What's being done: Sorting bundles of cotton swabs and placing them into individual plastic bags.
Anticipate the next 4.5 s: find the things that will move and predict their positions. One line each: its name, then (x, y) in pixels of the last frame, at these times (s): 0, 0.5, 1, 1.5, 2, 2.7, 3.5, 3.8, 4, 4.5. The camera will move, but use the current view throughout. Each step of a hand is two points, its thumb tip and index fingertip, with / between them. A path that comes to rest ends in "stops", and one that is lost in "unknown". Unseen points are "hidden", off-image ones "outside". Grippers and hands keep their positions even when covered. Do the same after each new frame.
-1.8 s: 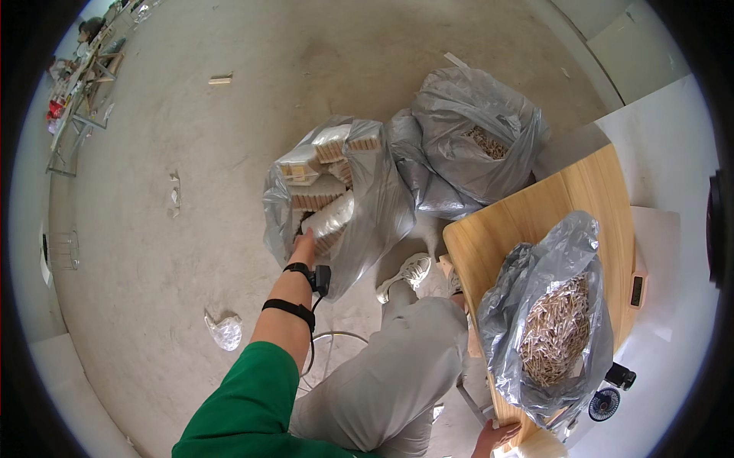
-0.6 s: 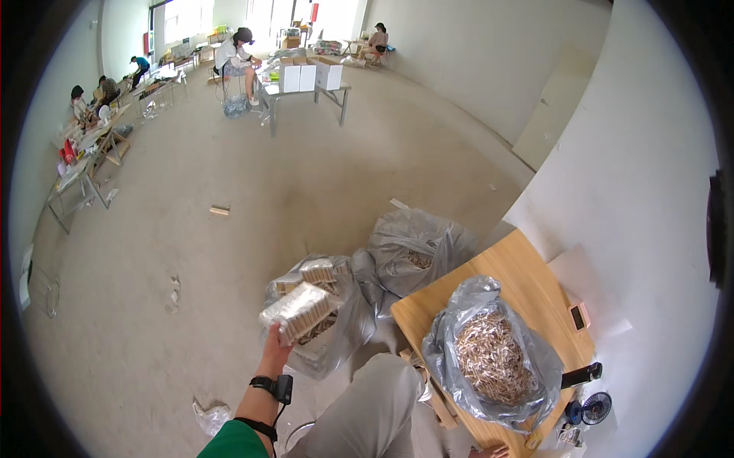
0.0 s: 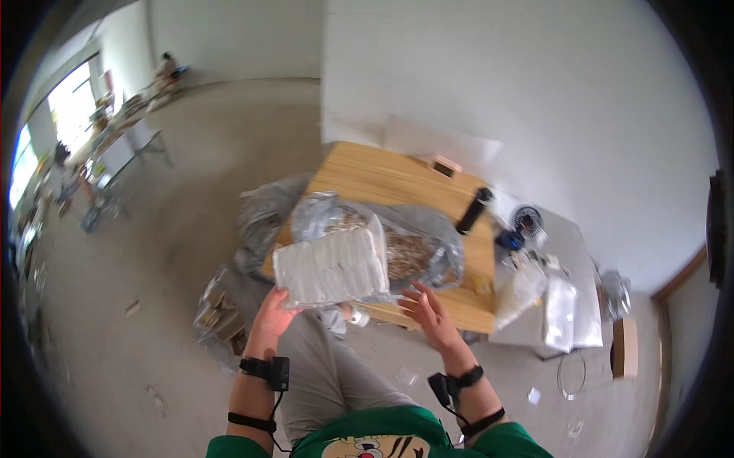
clear plastic zip bag: (331, 267) (452, 284) (448, 284) (451, 286) (452, 287) (457, 292) (402, 302) (405, 299) (409, 292) (382, 226)
bunch of cotton swab packets: (329, 268) (449, 286) (447, 294) (449, 298) (451, 302) (457, 291) (408, 301) (408, 300) (411, 294) (380, 230)
left hand: (282, 291)/(295, 277) (421, 302)/(423, 297) (454, 283)/(445, 292) (452, 293)/(452, 296) (457, 291)/(454, 294) (440, 281)/(435, 287) (367, 279)/(373, 277) (371, 283)/(378, 282) (371, 270)/(379, 270) (329, 232)/(332, 231)
right hand: (424, 296)/(412, 286) (493, 285)/(492, 285) (462, 297)/(465, 297) (460, 297)/(464, 290) (462, 294)/(466, 286) (482, 274)/(489, 274) (443, 313)/(436, 320) (440, 309)/(433, 308) (446, 306)/(435, 303) (399, 220)/(410, 193)

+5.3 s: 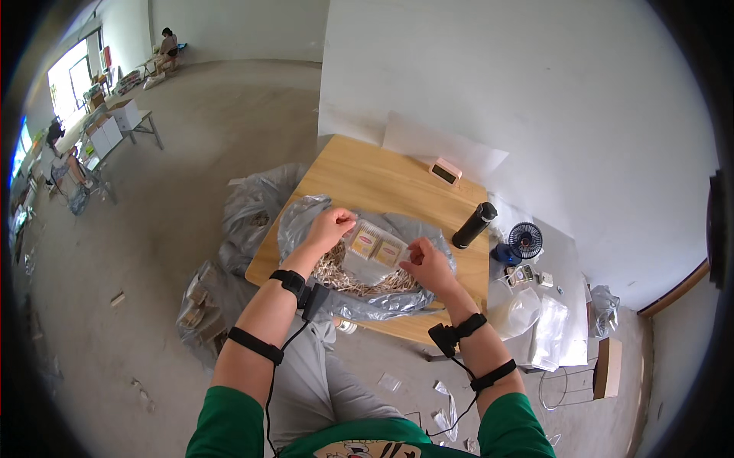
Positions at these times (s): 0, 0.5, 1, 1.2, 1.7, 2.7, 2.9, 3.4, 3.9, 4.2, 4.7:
clear plastic zip bag: (375, 251) (376, 249) (379, 243) (377, 237) (372, 223) (365, 196) (359, 194) (349, 199) (371, 200) (413, 209) (453, 293)
bunch of cotton swab packets: (374, 252) (375, 251) (377, 246) (375, 241) (367, 235) (356, 241) (352, 240) (337, 254) (331, 252) (342, 253) (345, 257)
left hand: (354, 222)/(355, 219) (349, 222)/(350, 218) (350, 203)/(346, 203) (344, 196)/(340, 195) (334, 176)/(331, 175) (320, 145)/(316, 146) (322, 140)/(321, 143) (323, 177)/(315, 166) (299, 251)/(286, 237) (303, 239)/(297, 230) (310, 232)/(300, 222)
right hand: (404, 262)/(411, 253) (412, 247)/(411, 241) (423, 228)/(423, 229) (423, 216)/(424, 217) (426, 195)/(428, 194) (423, 163)/(426, 164) (414, 158)/(420, 154) (381, 170)/(384, 171) (421, 185)/(424, 186) (463, 221)/(463, 223) (499, 297)/(499, 297)

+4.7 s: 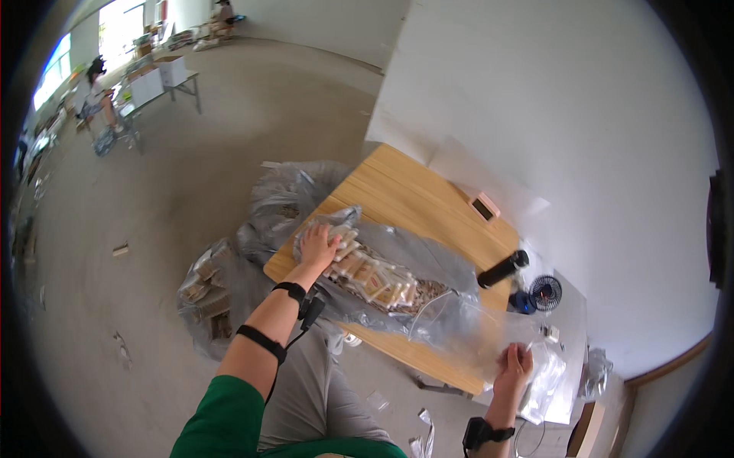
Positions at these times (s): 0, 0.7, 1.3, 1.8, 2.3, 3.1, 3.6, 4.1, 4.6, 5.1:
clear plastic zip bag: (470, 332) (484, 406) (476, 449) (477, 448) (490, 430) (490, 430) (461, 443) (499, 445) (495, 440) (491, 447)
left hand: (339, 238)/(329, 226) (431, 342)/(446, 352) (442, 385)/(440, 383) (466, 378)/(466, 375) (438, 392)/(436, 390) (430, 366)/(415, 369) (411, 371)/(399, 379) (436, 380)/(423, 387) (438, 387)/(425, 391) (436, 392)/(425, 395)
right hand: (514, 345)/(514, 345) (531, 390)/(531, 389) (511, 422)/(511, 421) (519, 422)/(510, 422) (542, 411)/(534, 408) (509, 425)/(496, 416) outside/(461, 435) (466, 437)/(461, 431) (437, 449)/(444, 443) (452, 436)/(451, 430)

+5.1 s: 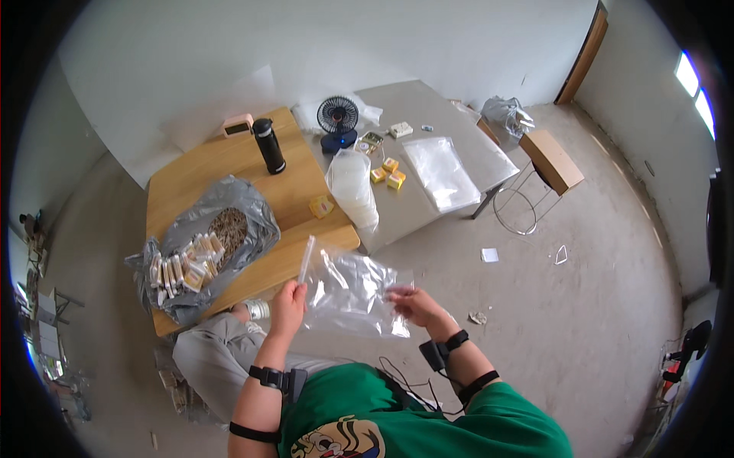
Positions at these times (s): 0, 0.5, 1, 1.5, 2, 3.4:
clear plastic zip bag: (356, 292) (424, 232) (434, 165) (447, 165) (438, 172) (386, 179)
left hand: (304, 285)/(301, 296) (389, 224)/(384, 209) (246, 298)/(239, 286) (210, 300)/(205, 290) (214, 299)/(208, 289) (213, 271)/(204, 269)
right hand: (393, 296)/(387, 292) (459, 265)/(456, 257) (459, 150)/(459, 142) (471, 183)/(471, 183) (466, 202)/(474, 197) (280, 246)/(277, 247)

